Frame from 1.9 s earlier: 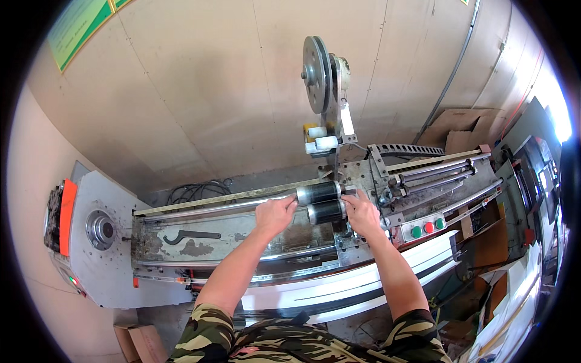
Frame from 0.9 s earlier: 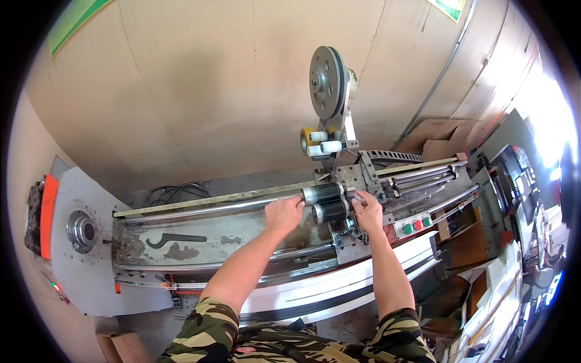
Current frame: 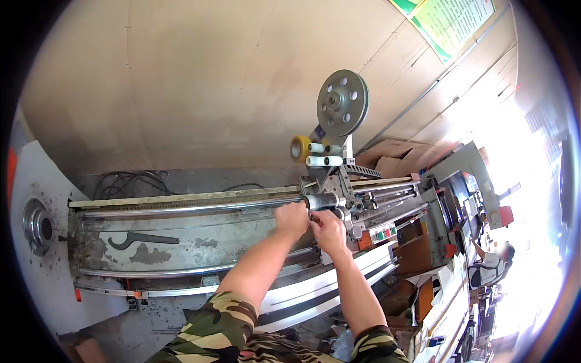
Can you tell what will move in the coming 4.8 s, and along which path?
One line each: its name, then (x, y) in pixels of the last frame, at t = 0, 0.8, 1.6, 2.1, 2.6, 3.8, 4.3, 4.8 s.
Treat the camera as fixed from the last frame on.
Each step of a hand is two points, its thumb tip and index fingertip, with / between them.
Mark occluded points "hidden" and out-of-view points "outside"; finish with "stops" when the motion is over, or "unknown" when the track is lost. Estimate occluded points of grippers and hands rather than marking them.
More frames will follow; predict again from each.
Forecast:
thin metal rod: hidden hidden hidden hidden (357, 269) (369, 214) (350, 207) (352, 208)
left hand: (303, 212)/(301, 209) (124, 282)/(121, 278) (255, 315)/(256, 308) (273, 297)/(272, 294) (292, 296)/(294, 294) (309, 198)/(308, 204) (322, 206)/(315, 198) (325, 205)/(320, 205)
right hand: (315, 221)/(315, 214) (375, 247)/(372, 243) (328, 289)/(326, 287) (342, 280)/(339, 276) (359, 271)/(355, 269) (338, 243)/(341, 242) (334, 223)/(335, 221) (355, 209)/(354, 209)

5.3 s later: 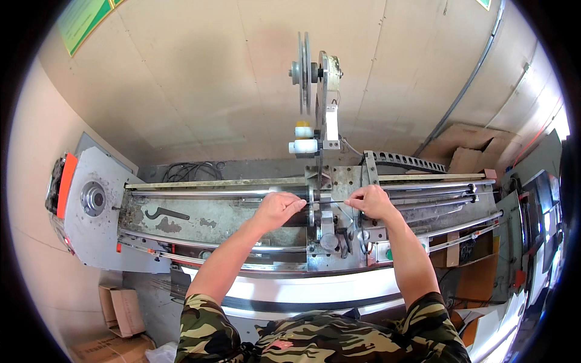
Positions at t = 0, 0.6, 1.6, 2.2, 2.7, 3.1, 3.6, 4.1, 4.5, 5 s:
thin metal rod: (343, 201) (350, 200) (352, 203) (358, 202) hidden hidden hidden hidden hidden hidden
left hand: (302, 207)/(302, 204) (299, 203)/(296, 191) (305, 226)/(302, 206) (294, 215)/(298, 206) (286, 207)/(286, 200) (294, 206)/(293, 201) (292, 205)/(294, 202) (273, 209)/(271, 206) (237, 223)/(241, 215) (238, 234)/(240, 228)
right hand: (347, 203)/(351, 202) (355, 200)/(357, 200) (352, 206)/(359, 204) (385, 226)/(391, 217) (404, 252)/(410, 243) (399, 246)/(406, 246) (339, 284)/(346, 279) (279, 301)/(286, 293) (301, 320)/(304, 315) (331, 293)/(336, 287)

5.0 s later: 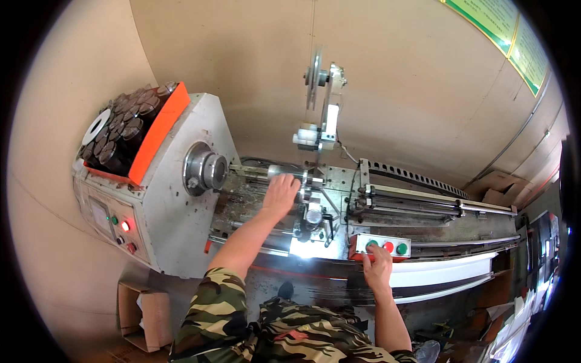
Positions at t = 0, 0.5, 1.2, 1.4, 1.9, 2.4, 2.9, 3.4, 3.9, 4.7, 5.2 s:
thin metal rod: hidden hidden (360, 184) (344, 181) (329, 182) (321, 173) (328, 184) (332, 183) (330, 184) (343, 173) (343, 173)
left hand: (292, 191)/(295, 185) (296, 202)/(301, 193) (290, 204)/(297, 192) (294, 206)/(300, 192) (289, 205)/(294, 204) (308, 193)/(318, 194) (302, 208)/(310, 209) (292, 218)/(288, 197) (299, 208)/(302, 198) (297, 206)/(301, 198) (297, 212)/(303, 198)
right hand: (365, 257)/(370, 250) (369, 264)/(373, 256) (348, 203)/(349, 200) (344, 202)/(344, 203) (347, 207)/(348, 205) (348, 210)/(350, 207) (344, 210)/(345, 207) (340, 210)/(344, 205) (335, 206)/(338, 207) (362, 266)/(369, 254) (337, 224)/(346, 211)

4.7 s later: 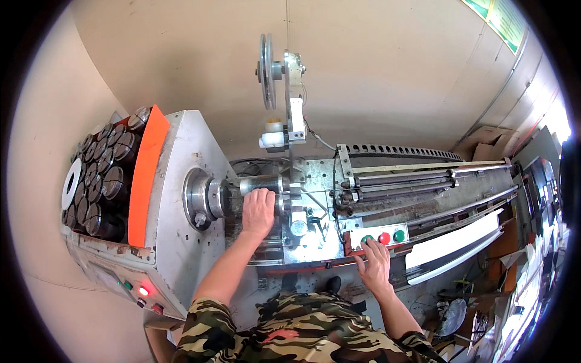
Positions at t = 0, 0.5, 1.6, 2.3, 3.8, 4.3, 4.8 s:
left hand: (271, 205)/(272, 195) (272, 209)/(275, 194) (266, 138)/(265, 136) (270, 139)/(271, 136) (294, 137)/(293, 136) (297, 137)/(297, 137) (269, 205)/(270, 177)
right hand: (358, 257)/(364, 244) (322, 220)/(329, 201) (293, 202)/(311, 190) (297, 201)/(315, 190) (320, 200)/(337, 191) stops

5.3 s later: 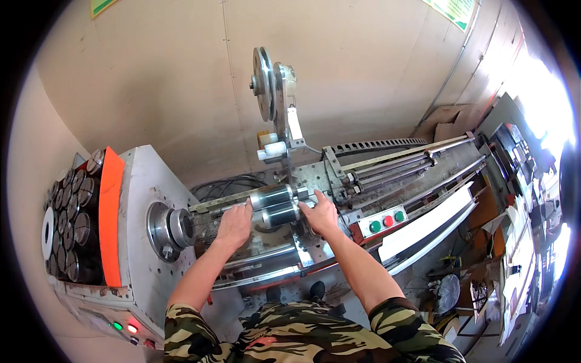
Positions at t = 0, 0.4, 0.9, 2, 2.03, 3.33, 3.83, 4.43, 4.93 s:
thin metal rod: (325, 191) (341, 189) (338, 197) (323, 200) (322, 200) (336, 196) (348, 192) stops
left hand: (247, 218)/(249, 200) (253, 207)/(252, 203) (250, 206)/(249, 205) (271, 211)/(270, 210) (271, 211)/(270, 209) (274, 209)/(272, 204) (269, 211)/(266, 207) (275, 209)/(272, 205) (278, 208)/(276, 203)
right hand: (301, 204)/(318, 190) (303, 204)/(319, 192) (304, 205)/(316, 194) (320, 206)/(335, 194) (320, 206)/(334, 193) (323, 203)/(337, 192) (319, 206)/(328, 194) (323, 204)/(331, 193) (324, 203)/(333, 191)

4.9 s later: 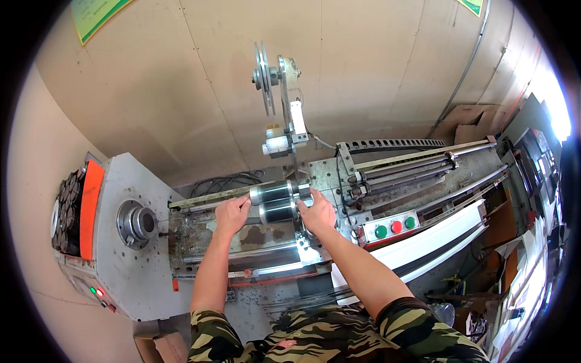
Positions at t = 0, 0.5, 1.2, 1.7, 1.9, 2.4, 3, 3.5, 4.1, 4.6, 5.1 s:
thin metal rod: (312, 192) (311, 193) (310, 193) (310, 192) (308, 193) (306, 194) (302, 196) (299, 196) (294, 197) (289, 198) (286, 199)
left hand: (248, 202)/(248, 197) (248, 203)/(248, 198) (248, 202)/(249, 197) (250, 203)/(250, 198) (252, 202)/(252, 198) (253, 202)/(253, 197) (251, 202)/(250, 198) (253, 202)/(252, 196) (255, 201)/(255, 196) (258, 201)/(258, 196) (260, 200)/(259, 195)

